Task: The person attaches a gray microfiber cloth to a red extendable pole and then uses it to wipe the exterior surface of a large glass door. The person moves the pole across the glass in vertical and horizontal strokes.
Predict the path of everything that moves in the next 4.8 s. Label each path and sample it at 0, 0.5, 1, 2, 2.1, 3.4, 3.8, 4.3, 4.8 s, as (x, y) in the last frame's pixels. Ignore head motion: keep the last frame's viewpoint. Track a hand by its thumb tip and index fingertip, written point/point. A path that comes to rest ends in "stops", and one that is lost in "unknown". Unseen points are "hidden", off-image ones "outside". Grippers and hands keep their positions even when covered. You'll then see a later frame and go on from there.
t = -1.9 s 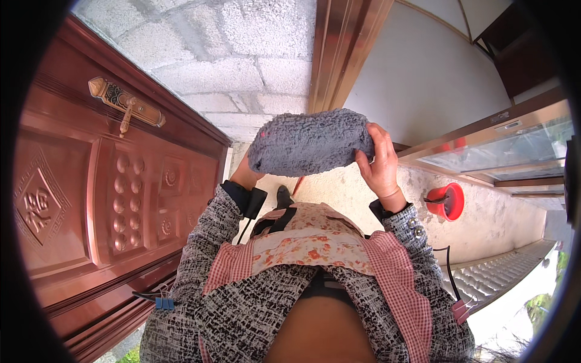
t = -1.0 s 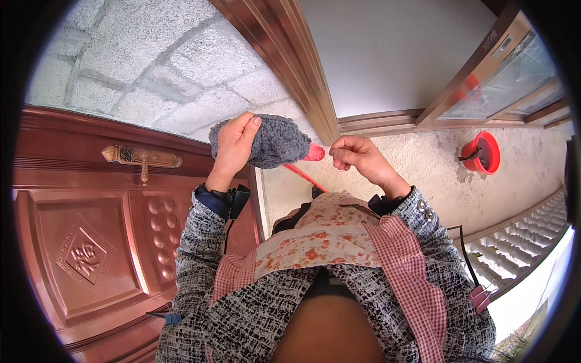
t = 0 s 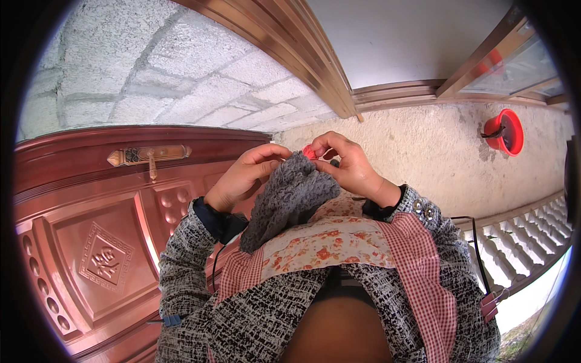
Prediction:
gray microfiber cloth: (290, 195) (288, 202) (291, 190) (302, 193) (304, 192) (312, 193) (322, 144) (334, 83) (312, 84)
red mop pole: (310, 152) (321, 174) (319, 151) (332, 159) (337, 162) (376, 207) (362, 191) (340, 167) (344, 169)
left hand: (280, 164)/(290, 157) (285, 176)/(285, 175) (293, 160)/(296, 163) (306, 164)/(310, 157) (312, 164)/(315, 156) (321, 165)/(319, 169) (315, 120)/(322, 113) (278, 132)/(254, 107) (217, 85)/(223, 86)
right hand: (316, 164)/(314, 154) (319, 185)/(317, 177) (321, 169)/(321, 168) (341, 179)/(334, 171) (344, 186)/(335, 178) (355, 157)/(351, 155) (314, 170)/(306, 154) (334, 123)/(334, 127) (327, 125)/(338, 137)

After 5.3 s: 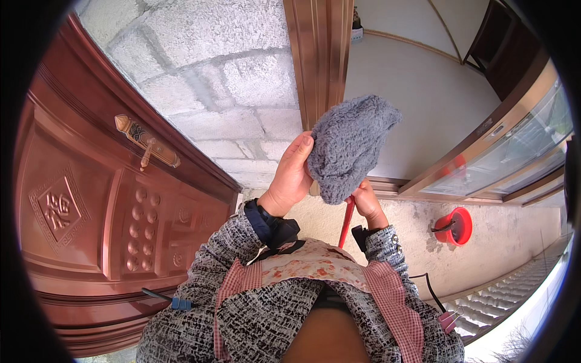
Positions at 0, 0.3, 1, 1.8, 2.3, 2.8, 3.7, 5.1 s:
gray microfiber cloth: (350, 145) (370, 136) (370, 125) (373, 126) (364, 109) (366, 121) (397, 99) (533, 54)
red mop pole: (347, 221) (348, 220) (351, 217) (356, 215) (352, 215) (348, 216) (364, 228) (498, 166)
left hand: (307, 140)/(321, 136) (344, 163)/(342, 146) (354, 181)/(354, 176) (309, 121)/(305, 117) (299, 142)/(294, 136) (313, 121)/(322, 121) (369, 221)/(376, 213) (517, 179)/(515, 170)
right hand: (344, 185)/(344, 188) (357, 171)/(343, 174) (367, 166)/(354, 168) (373, 167)/(356, 175) (363, 153)/(350, 164) (351, 163)/(347, 164) (396, 149)/(403, 145) (433, 265)/(433, 269)

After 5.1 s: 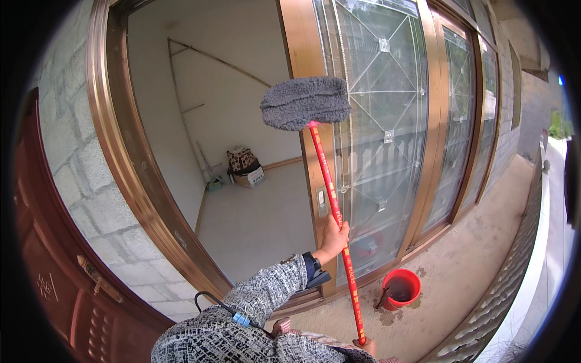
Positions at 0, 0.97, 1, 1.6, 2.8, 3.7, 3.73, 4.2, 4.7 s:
gray microfiber cloth: (306, 103) (292, 40) (290, 35) outside (428, 0) outside (426, 4) (455, 3) outside
red mop pole: (340, 225) (343, 165) (343, 161) (339, 99) (431, 100) (415, 103) (420, 105) (437, 84) (353, 74)
left hand: (347, 221)/(340, 216) (350, 155)/(344, 148) (351, 150)/(344, 143) (336, 66)/(332, 66) (428, 77)/(421, 75) (415, 83)/(409, 81) (420, 85)/(415, 83) (435, 53)/(430, 52) (341, 31)/(337, 34)
right hand: (354, 341)/(358, 343) (371, 280)/(373, 281) (373, 277)/(375, 278) (378, 218)/(376, 219) (431, 201)/(424, 209) (416, 211)/(409, 219) (417, 211)/(410, 219) (428, 176)/(421, 182) (378, 194)/(371, 201)

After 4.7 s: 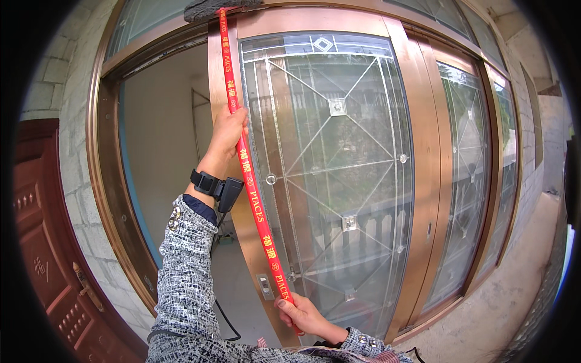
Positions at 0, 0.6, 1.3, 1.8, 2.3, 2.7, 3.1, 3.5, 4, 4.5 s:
gray microfiber cloth: (221, 6) (398, 25) (171, 33) (82, 92) (110, 68) hidden hidden hidden hidden hidden
red mop pole: (246, 163) (397, 164) (185, 164) (132, 179) (168, 161) (132, 128) (118, 76) (166, 72) (157, 32) (180, 50)
left hand: (245, 108)/(244, 112) (401, 121)/(392, 117) (190, 126)/(190, 127) (128, 140)/(128, 141) (168, 129)/(167, 131) (127, 170)/(137, 157) (111, 258)/(111, 237) (128, 273)/(130, 260) (124, 246)/(122, 237) (126, 251)/(125, 243)
right hand: (280, 302)/(275, 306) (372, 287)/(357, 288) (204, 294)/(207, 295) (177, 282)/(176, 276) (224, 306)/(231, 285) (165, 236)/(168, 210) (133, 103)/(135, 87) (206, 203)/(209, 172) (179, 83)/(196, 60) (216, 159)/(232, 135)

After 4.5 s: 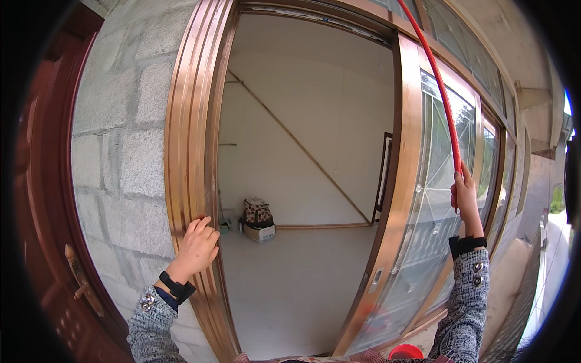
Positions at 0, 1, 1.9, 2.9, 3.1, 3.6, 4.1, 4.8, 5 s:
gray microfiber cloth: hidden hidden hidden hidden hidden hidden hidden (199, 58) (194, 16)
red mop pole: (434, 65) (382, 21) (328, 18) (277, 59) (266, 20) outside (265, 113) (270, 239) (286, 185)
left hand: (216, 248)/(217, 237) (217, 238)/(217, 230) (221, 245)/(223, 237) (315, 161)/(307, 159) (281, 106)/(268, 96) (186, 237)/(177, 200) (225, 130)/(242, 85) (267, 220)/(265, 219) (253, 112)/(257, 106)
right hand: (458, 173)/(460, 160) (379, 75)/(382, 69) (345, 101)/(356, 81) (319, 231)/(319, 198) (295, 143)/(295, 119) (274, 23)/(278, 12) (309, 267)/(312, 246) outside/(355, 362) (346, 331)/(351, 330)

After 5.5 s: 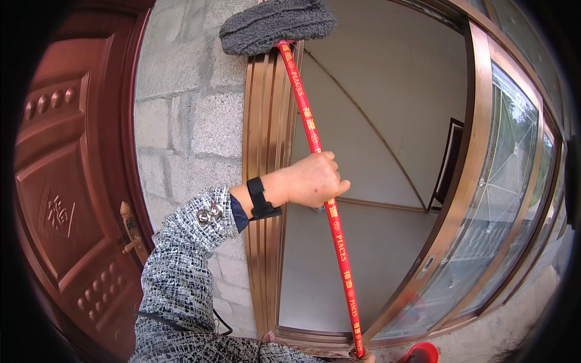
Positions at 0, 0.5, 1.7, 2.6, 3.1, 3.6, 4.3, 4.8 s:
gray microfiber cloth: (277, 25) (270, 192) hidden (287, 237) (307, 182) (343, 75) (310, 317) (357, 197)
red mop pole: (325, 181) (326, 307) (344, 244) (326, 344) (362, 174) (331, 260) outside (387, 343)
left hand: (326, 194)/(324, 189) (340, 330)/(337, 329) (337, 144)/(341, 139) (319, 331)/(322, 327) (352, 123)/(361, 121) (341, 239)/(341, 239) outside/(327, 362) (397, 346)/(404, 341)
right hand: (350, 348)/(353, 347) outside (353, 360)/(356, 355) outside (361, 305)/(365, 304) (345, 360)/(346, 359) outside outside

